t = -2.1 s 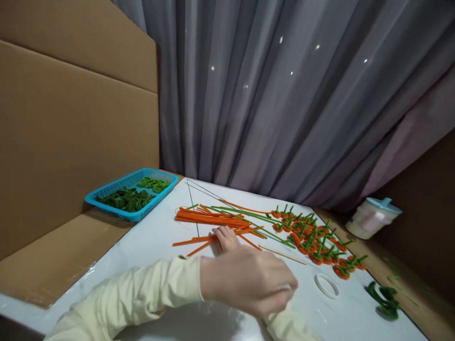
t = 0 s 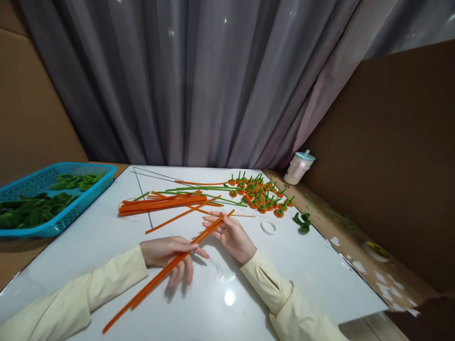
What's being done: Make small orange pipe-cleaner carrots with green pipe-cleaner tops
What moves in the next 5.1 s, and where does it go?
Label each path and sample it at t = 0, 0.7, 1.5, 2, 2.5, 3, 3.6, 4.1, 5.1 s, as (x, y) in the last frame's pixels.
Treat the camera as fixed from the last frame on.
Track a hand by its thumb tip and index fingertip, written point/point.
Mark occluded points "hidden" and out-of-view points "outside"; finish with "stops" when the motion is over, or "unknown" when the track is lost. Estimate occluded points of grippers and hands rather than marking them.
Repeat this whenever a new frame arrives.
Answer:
orange pipe cleaner: (178, 260) (188, 251) (174, 248) (153, 266) (147, 276) (144, 276) (143, 276) (143, 276) (141, 280)
pair of orange pipe cleaners: (174, 264) (219, 242) (242, 260) (241, 267) (242, 272) (242, 272) (245, 276) (242, 278) (235, 280)
left hand: (199, 246)/(207, 262) (201, 234)/(200, 253) (189, 250)/(184, 252) (215, 230)/(202, 248) (210, 228)/(203, 241) (207, 227)/(202, 238) (206, 228)/(202, 240) (205, 230)/(200, 243) (203, 234)/(198, 245)
right hand: (222, 211)/(212, 214) (247, 193)/(240, 194) (214, 217)/(203, 226) (209, 224)/(200, 235) (205, 228)/(204, 245) (210, 223)/(212, 233) (208, 228)/(209, 237) (207, 231)/(208, 239) (205, 234)/(205, 245)

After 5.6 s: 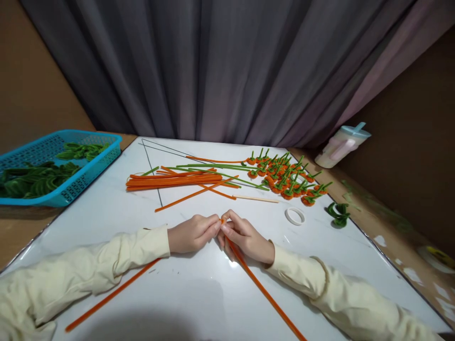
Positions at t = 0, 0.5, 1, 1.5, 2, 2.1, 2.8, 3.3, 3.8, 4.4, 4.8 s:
pair of orange pipe cleaners: (259, 283) (258, 286) (257, 288) (256, 286) (247, 283) (248, 282) (265, 277) (267, 278) (269, 280) (272, 280) (276, 279)
left hand: (219, 226)/(214, 236) (219, 228)/(213, 238) (218, 236)/(214, 244) (219, 237)/(211, 244) (217, 226)/(213, 235) (217, 224)/(212, 233) (217, 223)/(210, 233) (216, 224)/(212, 232) (215, 223)/(211, 230) (214, 224)/(210, 231) (218, 217)/(213, 231)
right hand: (223, 225)/(224, 228) (222, 228)/(223, 234) (222, 234)/(225, 242) (231, 242)/(227, 244) (225, 239)/(228, 245) (220, 234)/(231, 239) (219, 224)/(223, 234) stops

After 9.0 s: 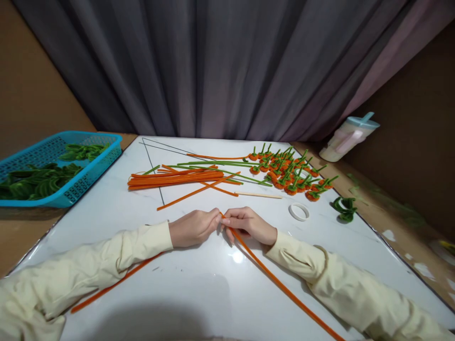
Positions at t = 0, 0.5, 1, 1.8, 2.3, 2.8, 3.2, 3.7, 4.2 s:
orange pipe cleaner: (148, 261) (148, 262) (148, 261) (149, 262) (149, 263) (148, 264) (145, 265) (141, 269) (136, 268)
pair of orange pipe cleaners: (274, 279) (274, 280) (273, 279) (267, 279) (267, 279) (268, 279) (265, 277) (266, 278) (278, 280)
left hand: (220, 218)/(215, 226) (220, 219)/(214, 226) (219, 219)/(214, 226) (218, 216)/(213, 225) (218, 217)/(214, 225) (217, 220)/(213, 228) (218, 217)/(221, 216) (208, 222)/(218, 221) (201, 222)/(213, 223)
right hand: (222, 219)/(225, 229) (222, 220)/(224, 229) (222, 219)/(224, 229) (221, 218)/(226, 231) (221, 219)/(224, 231) (221, 222)/(226, 236) (221, 215)/(226, 227) (220, 217)/(217, 223) (219, 219)/(219, 227)

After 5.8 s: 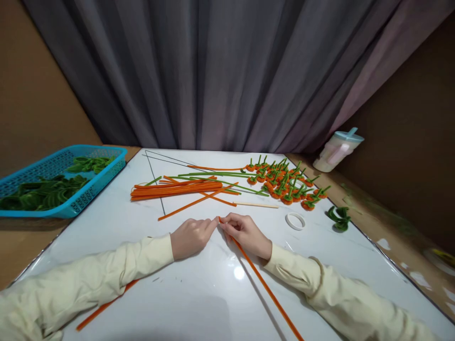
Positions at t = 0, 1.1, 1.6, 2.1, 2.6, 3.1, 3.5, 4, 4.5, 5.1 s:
pair of orange pipe cleaners: (261, 279) (267, 277) (265, 277) (267, 280) (283, 280) (282, 282) (281, 283) (280, 283) (278, 280) (285, 291)
left hand: (208, 228)/(217, 221) (214, 229)/(218, 229) (214, 231)/(219, 229) (215, 230)/(218, 230) (219, 231)/(219, 234) (219, 227)/(221, 226) (217, 228)/(225, 219) (215, 229)/(225, 220) (216, 229)/(223, 221) (209, 230)/(222, 222)
right hand: (220, 223)/(221, 229) (222, 229)/(217, 223) (223, 231)/(218, 230) (222, 232)/(217, 222) (226, 232)/(223, 222) (224, 225)/(221, 226) (225, 225)/(222, 228) (225, 226)/(223, 229) (226, 226)/(225, 227) (226, 231)/(223, 227)

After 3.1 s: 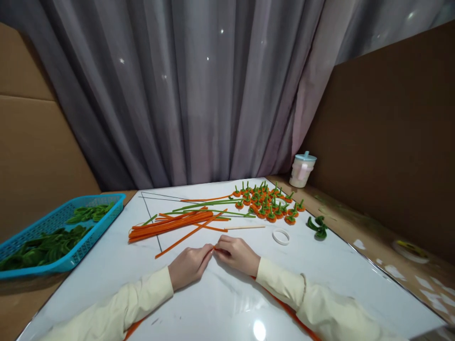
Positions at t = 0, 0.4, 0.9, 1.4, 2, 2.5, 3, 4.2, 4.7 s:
orange pipe cleaner: (136, 324) (136, 325) (136, 326) (135, 325) (139, 318) (134, 317) (140, 302) (139, 303) (143, 293)
pair of orange pipe cleaners: (276, 299) (275, 300) (273, 301) (272, 299) (281, 309) (277, 304) (281, 306) (285, 307) (281, 304)
left hand: (211, 253)/(214, 252) (210, 254)/(216, 244) (208, 256)/(216, 245) (209, 255)/(215, 246) (204, 258)/(215, 249) (207, 258)/(208, 261) (209, 255)/(210, 263) (212, 256)/(210, 263) (210, 244)/(211, 260)
right hand: (218, 251)/(215, 253) (218, 251)/(216, 255) (218, 252)/(216, 256) (220, 252)/(218, 254) (220, 258)/(217, 255) (220, 258)/(216, 254) (219, 260)/(213, 253) (222, 261)/(214, 254) (216, 257)/(220, 258)

